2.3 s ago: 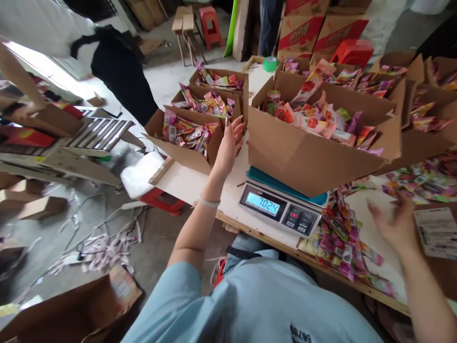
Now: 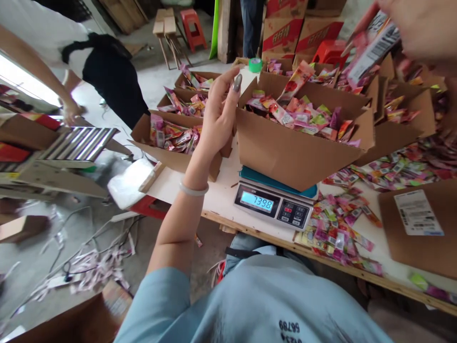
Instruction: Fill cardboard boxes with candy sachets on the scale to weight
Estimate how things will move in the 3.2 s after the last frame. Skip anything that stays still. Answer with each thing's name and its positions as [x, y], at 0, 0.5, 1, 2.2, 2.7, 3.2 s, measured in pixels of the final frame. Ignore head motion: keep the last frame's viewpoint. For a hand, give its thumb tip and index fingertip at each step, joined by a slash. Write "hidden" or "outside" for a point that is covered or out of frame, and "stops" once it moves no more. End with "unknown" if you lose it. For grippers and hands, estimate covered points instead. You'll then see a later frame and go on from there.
handful of candy sachets: hidden [326, 80] [304, 100] hidden hidden hidden
handful of candy sachets: hidden [353, 199] [356, 190] [299, 100] stops
left hand: [242, 80]/[247, 69] [246, 78]/[247, 70] [237, 88]/[239, 78] [230, 98]/[234, 69] [238, 93]/[247, 69] [237, 96]/[244, 76]

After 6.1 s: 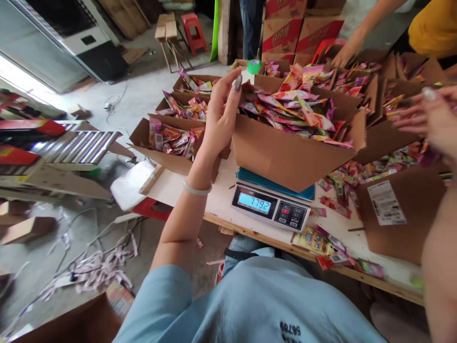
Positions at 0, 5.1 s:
left hand: [238, 88]/[246, 72] [203, 101]/[220, 93]

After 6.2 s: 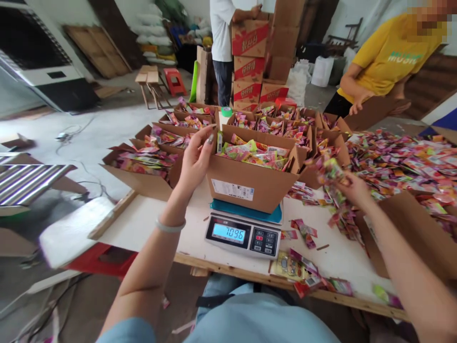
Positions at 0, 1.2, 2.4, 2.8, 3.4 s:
handful of candy sachets: [333, 179] [241, 141] hidden hidden hidden
left hand: [211, 139]/[216, 126] [186, 143]/[188, 133] [162, 145]/[166, 133] [183, 156]/[189, 145] [204, 172]/[209, 170]
right hand: [329, 178]/[335, 179] [297, 171]/[306, 169] unknown

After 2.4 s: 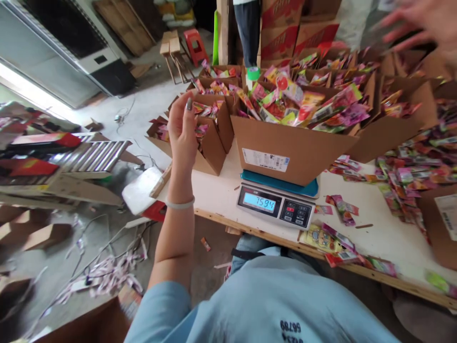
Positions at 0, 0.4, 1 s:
left hand: [190, 108]/[192, 97] [211, 121]/[216, 110] [231, 142]/[236, 141]

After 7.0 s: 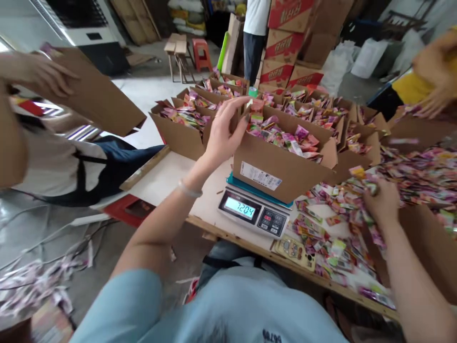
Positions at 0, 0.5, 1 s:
handful of candy sachets: [370, 183] [297, 67] [289, 129]
left hand: [248, 123]/[248, 104] [250, 85]/[254, 71] [227, 102]/[230, 96]
right hand: [364, 183]/[363, 182] [294, 79]/[289, 65] [311, 198]/[310, 195]

